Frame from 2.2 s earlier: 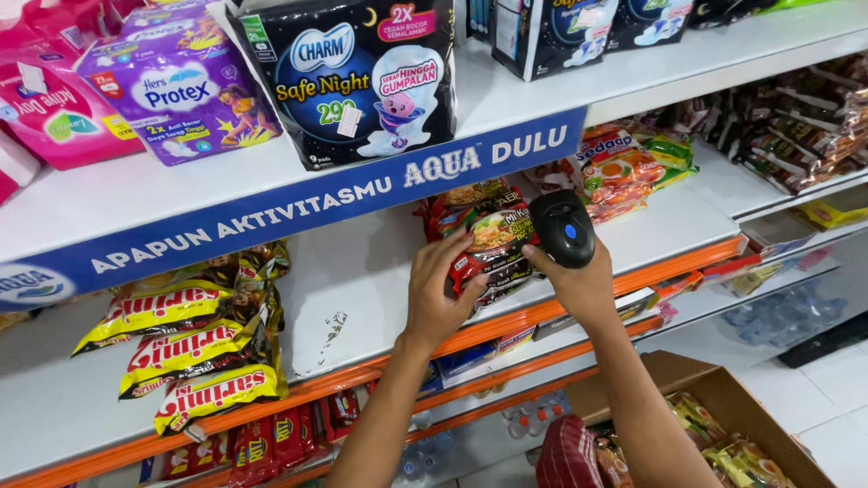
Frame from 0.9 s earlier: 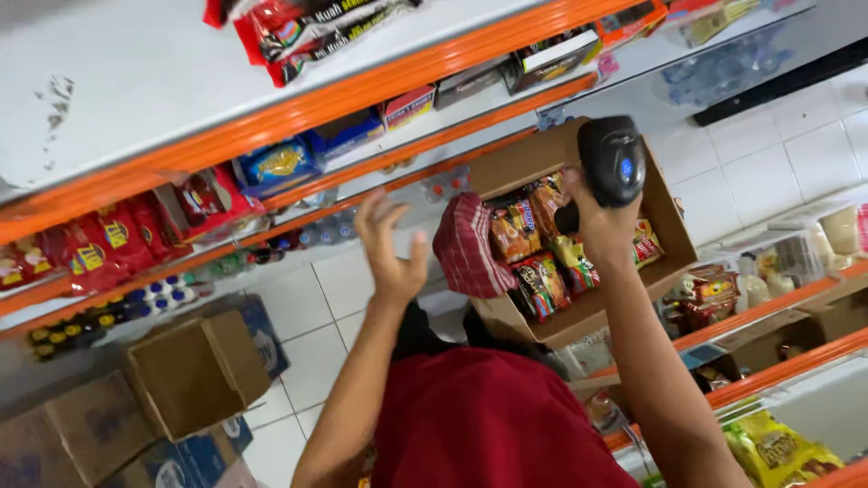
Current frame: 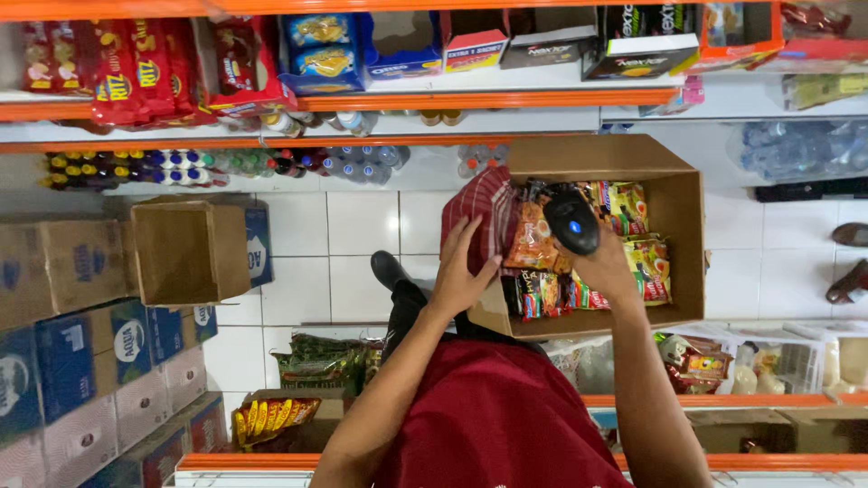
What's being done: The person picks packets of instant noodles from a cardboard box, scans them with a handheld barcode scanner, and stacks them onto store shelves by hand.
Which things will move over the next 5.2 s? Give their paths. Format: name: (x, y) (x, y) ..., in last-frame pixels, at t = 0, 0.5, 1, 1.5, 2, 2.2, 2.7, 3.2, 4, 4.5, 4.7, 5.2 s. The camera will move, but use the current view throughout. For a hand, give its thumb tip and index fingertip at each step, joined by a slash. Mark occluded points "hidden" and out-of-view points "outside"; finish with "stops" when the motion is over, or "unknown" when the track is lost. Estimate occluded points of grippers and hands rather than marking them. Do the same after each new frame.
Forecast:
black handheld barcode scanner: (571, 221) (453, 219) (322, 207) (269, 194) (255, 192) (242, 179) (107, 169) outside outside outside outside outside
black and orange Sedaap noodle packet: (534, 237) (379, 236) (245, 237) (217, 251) (205, 252) (193, 244) (93, 224) (28, 224) outside outside outside outside
left hand: (497, 259)/(479, 217) (366, 267)/(344, 227) (240, 275)/(211, 240) (153, 259)/(166, 254) (127, 255)/(136, 250) (112, 250)/(122, 246) (72, 247)/(19, 240) outside/(25, 239) outside outside outside outside
right hand: (558, 245)/(572, 225) (423, 248)/(431, 219) (301, 243)/(305, 208) (253, 231)/(258, 206) (242, 234)/(243, 210) (232, 225)/(231, 199) (101, 213)/(92, 181) (2, 196)/(7, 183) outside outside outside outside

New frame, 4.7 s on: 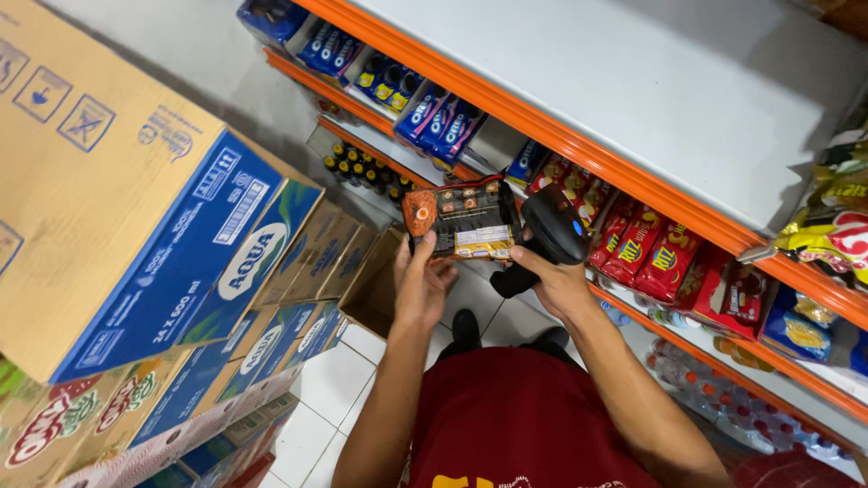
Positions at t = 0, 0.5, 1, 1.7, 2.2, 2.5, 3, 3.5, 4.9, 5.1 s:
black handheld barcode scanner: (553, 228) (531, 229) (521, 223) (515, 230) (514, 225) (518, 220) (509, 257) (486, 283) (477, 287) (478, 286)
black and orange Sedaap noodle packet: (461, 221) (440, 226) (426, 226) (410, 229) (415, 231) (414, 231) (395, 224) (398, 227) (399, 231) (406, 228)
left hand: (431, 235)/(430, 224) (439, 243)/(438, 233) (429, 245)/(428, 232) (413, 248)/(406, 233) (417, 251)/(418, 241) (417, 252)/(418, 240) (402, 240)/(397, 233) (405, 245)/(398, 236) (405, 247)/(399, 236) (412, 245)/(406, 236)
right hand: (514, 254)/(528, 226) (494, 256)/(503, 230) (487, 246)/(498, 225) (481, 255)/(487, 237) (481, 250)/(491, 226) (482, 245)/(494, 221) (502, 275)/(490, 267) (471, 312)/(477, 303) (467, 314)/(472, 282) (468, 312)/(477, 278)

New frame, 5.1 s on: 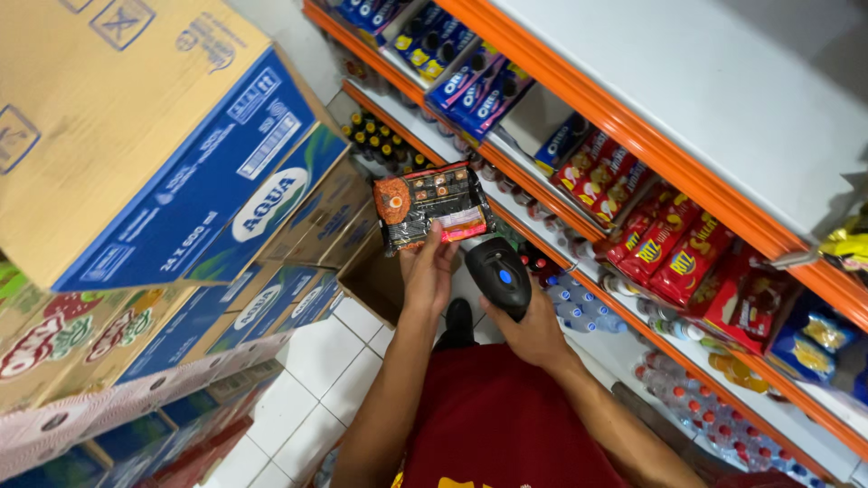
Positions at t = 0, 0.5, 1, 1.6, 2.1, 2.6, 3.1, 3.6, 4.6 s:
black handheld barcode scanner: (498, 277) (548, 267) (612, 257) (705, 268) (754, 287) (759, 285) (762, 258) (709, 331) outside
black and orange Sedaap noodle packet: (433, 206) (464, 207) (524, 263) (585, 255) (744, 177) (811, 163) outside outside hidden
left hand: (435, 224)/(430, 214) (473, 227)/(457, 211) (517, 281)/(545, 276) (533, 240)/(528, 241) (733, 166)/(730, 95) (770, 183)/(802, 128) (832, 127)/outside (685, 277)/(686, 270) outside
right hand: (484, 301)/(497, 269) (520, 286)/(522, 274) (551, 280)/(584, 245) (629, 280)/(677, 247) (703, 286)/(726, 278) (712, 291)/(776, 271) (708, 263)/(754, 245) (672, 329)/(708, 309) outside

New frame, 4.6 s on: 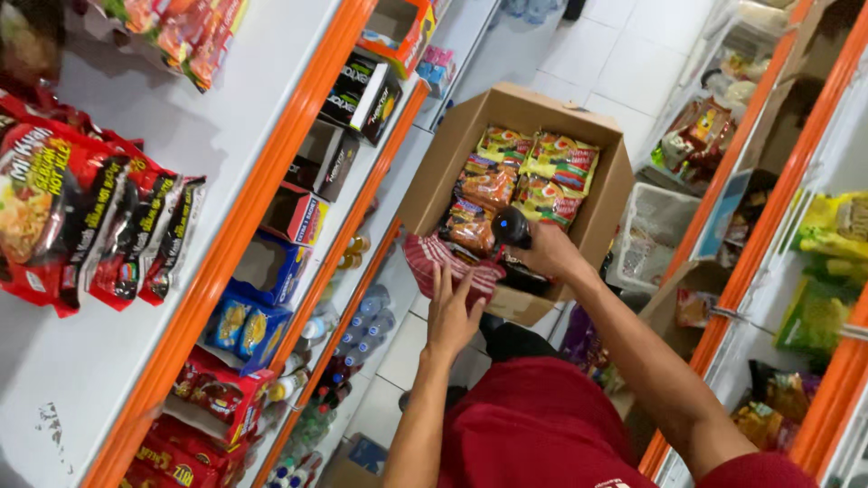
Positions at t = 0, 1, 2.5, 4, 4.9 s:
black handheld barcode scanner: (511, 228) (480, 169) (515, 176) outside outside
black and orange Sedaap noodle packet: (469, 225) (469, 225) (477, 230) outside outside
left hand: (482, 298)/(470, 265) (478, 289)/(472, 266) (474, 261)/(440, 244) outside outside
right hand: (509, 249)/(517, 231) (471, 198)/(502, 173) (492, 216)/(500, 192) outside outside

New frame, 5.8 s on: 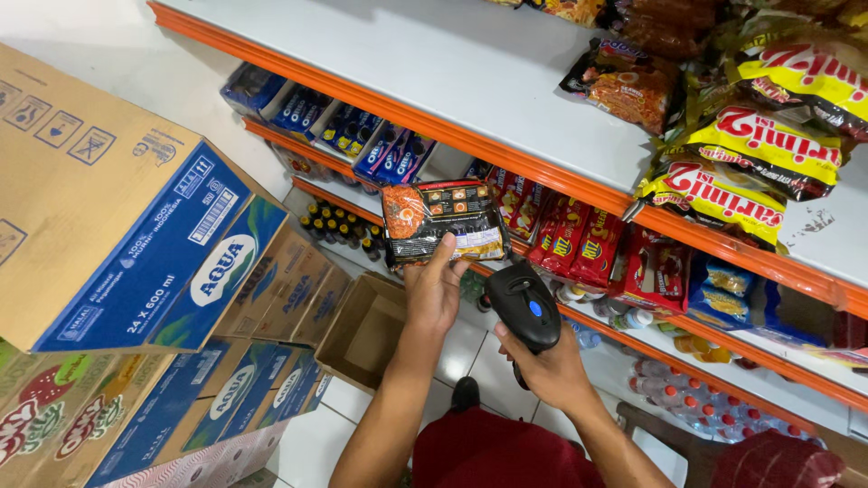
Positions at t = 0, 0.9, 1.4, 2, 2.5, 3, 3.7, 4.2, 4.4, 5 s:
black handheld barcode scanner: (523, 308) (616, 241) (603, 205) (610, 152) (639, 309) outside outside outside outside outside
black and orange Sedaap noodle packet: (443, 222) (536, 182) (594, 141) (617, 94) (617, 92) hidden hidden hidden hidden hidden
black and orange Sedaap noodle packet: hidden hidden hidden hidden hidden (765, 482) (765, 482) outside outside outside
left hand: (449, 238)/(440, 218) (507, 205)/(541, 176) (565, 174)/(588, 132) (575, 127)/(606, 82) (605, 241)/(606, 241) (766, 457)/(769, 457) outside/(803, 470) outside/(789, 460) outside outside
right hand: (499, 330)/(506, 319) (578, 252)/(589, 233) (575, 214)/(602, 191) (577, 163)/(606, 146) (602, 302)/(624, 298) outside outside outside outside outside

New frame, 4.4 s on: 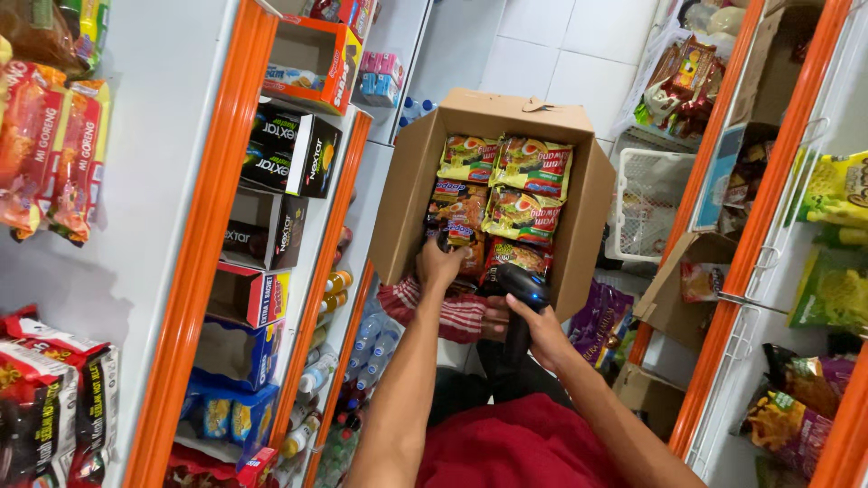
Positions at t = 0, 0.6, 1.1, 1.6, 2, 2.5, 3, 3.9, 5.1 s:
black handheld barcode scanner: (519, 287) (528, 299) (467, 430) (484, 466) (494, 474) (475, 469) (470, 423) outside outside
black and orange Sedaap noodle packet: (461, 236) (447, 325) (408, 433) (406, 483) (393, 485) (372, 487) (351, 454) (291, 484) outside
left hand: (469, 251)/(447, 240) (431, 347)/(415, 318) (441, 477)/(404, 414) outside/(383, 472) outside/(355, 474) outside/(377, 474) outside/(366, 457) outside/(311, 476) outside
right hand: (509, 297)/(495, 297) (493, 331)/(503, 304) (444, 455)/(448, 430) outside/(461, 474) outside/(467, 470) outside/(447, 470) (438, 459)/(447, 434) outside outside

